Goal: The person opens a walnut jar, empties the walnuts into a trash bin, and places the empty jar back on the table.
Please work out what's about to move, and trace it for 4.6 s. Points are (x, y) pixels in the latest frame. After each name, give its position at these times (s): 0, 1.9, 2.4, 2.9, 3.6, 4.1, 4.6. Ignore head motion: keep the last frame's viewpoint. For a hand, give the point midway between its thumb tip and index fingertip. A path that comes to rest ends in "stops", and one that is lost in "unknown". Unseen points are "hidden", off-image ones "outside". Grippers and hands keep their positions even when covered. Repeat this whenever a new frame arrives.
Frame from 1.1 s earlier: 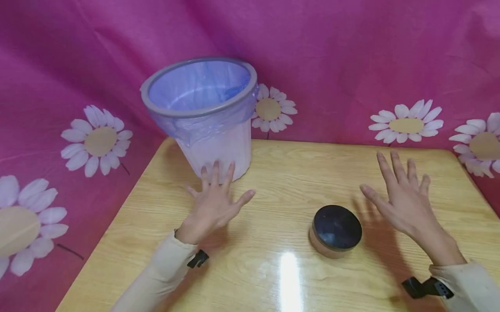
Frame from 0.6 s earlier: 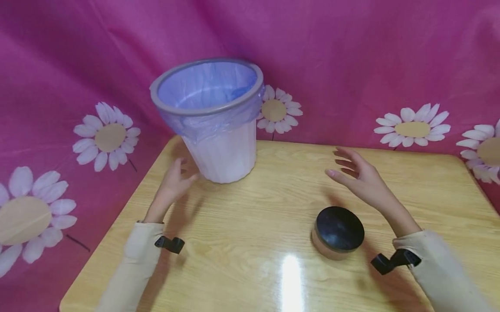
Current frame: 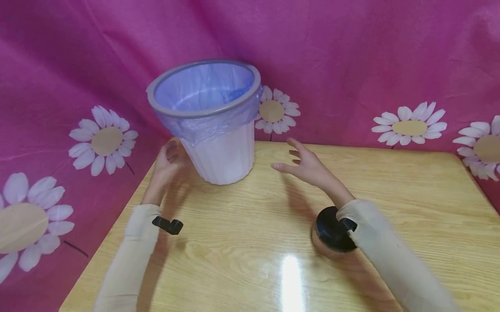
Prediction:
white trash bin with blue liner: (212, 121) (212, 122) (217, 123) (228, 125) (249, 128) (262, 130) (281, 131)
right hand: (282, 151) (247, 140) (252, 141) (265, 145) (289, 152) (302, 154) (321, 155)

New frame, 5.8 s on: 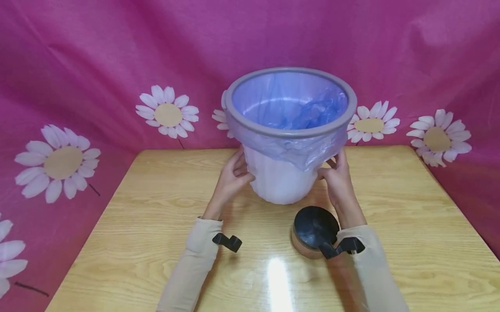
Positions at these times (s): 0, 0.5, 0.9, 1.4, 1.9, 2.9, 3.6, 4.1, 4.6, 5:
clear walnut jar with black lid: (315, 232) (315, 232) (315, 232) (315, 232) (315, 232) (311, 228) (312, 228) (311, 228) (297, 218) (295, 229)
left hand: (252, 160) (254, 160) (255, 159) (254, 175) (259, 196) (310, 222) (315, 223) (310, 227) (291, 218) (286, 220)
right hand: (324, 154) (324, 154) (323, 152) (331, 166) (332, 187) (322, 229) (320, 230) (316, 229) (311, 213) (313, 213)

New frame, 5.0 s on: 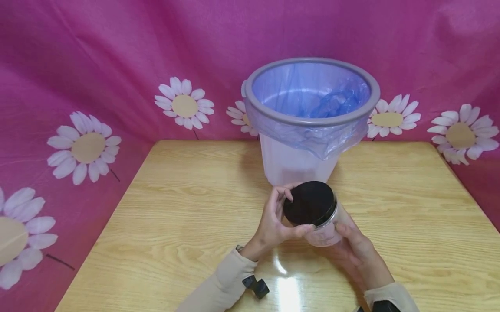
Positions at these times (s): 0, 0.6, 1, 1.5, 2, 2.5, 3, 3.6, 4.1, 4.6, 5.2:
clear walnut jar with black lid: (314, 212) (314, 215) (314, 225) (310, 232) (310, 215) (298, 212) (299, 215) (293, 216) (300, 217) (293, 223) (290, 224)
left hand: (300, 211) (303, 212) (306, 222) (307, 229) (309, 211) (299, 206) (300, 207) (296, 206) (303, 216) (297, 226) (293, 225)
right hand: (327, 205) (323, 207) (317, 223) (306, 228) (310, 212) (299, 210) (299, 212) (295, 214) (300, 213) (292, 219) (288, 220)

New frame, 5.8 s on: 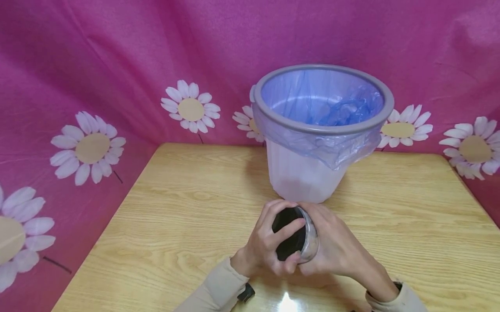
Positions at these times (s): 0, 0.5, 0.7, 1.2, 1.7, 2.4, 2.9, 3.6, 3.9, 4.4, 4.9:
left hand: (303, 233) (303, 229) (304, 225) (309, 222) (304, 230) (304, 226) (304, 224) (309, 232) (307, 239) (305, 233) (311, 243)
right hand: (296, 231) (297, 230) (298, 229) (304, 224) (299, 230) (299, 228) (299, 227) (304, 226) (301, 232) stops

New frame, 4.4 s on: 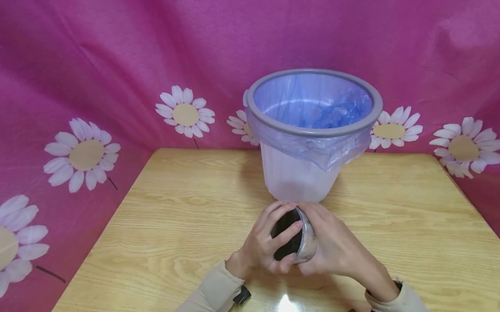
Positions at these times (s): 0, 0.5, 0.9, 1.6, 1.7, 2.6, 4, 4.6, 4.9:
clear walnut jar with black lid: (297, 235) (299, 239) (297, 240) (303, 248) (302, 246) (301, 243) (305, 244) (308, 250) (305, 245)
left hand: (299, 234) (306, 244) (301, 242) (310, 249) (307, 250) (305, 241) (309, 239) (307, 242) (306, 234)
right hand: (295, 231) (297, 232) (294, 233) (297, 241) (295, 243) (295, 241) (298, 243) (302, 248) (298, 244)

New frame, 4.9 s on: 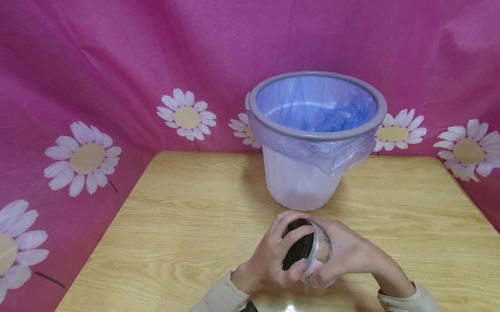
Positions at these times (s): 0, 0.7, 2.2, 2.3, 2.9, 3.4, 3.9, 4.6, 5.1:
clear walnut jar with black lid: (309, 250) (313, 249) (316, 257) (315, 255) (311, 231) (306, 232) stops
left hand: (310, 240) (313, 241) (314, 248) (314, 243) (307, 221) (303, 214) (304, 229) (307, 232) (311, 237)
right hand: (302, 249) (305, 246) (310, 251) (309, 247) (311, 229) (308, 228) (311, 224) stops

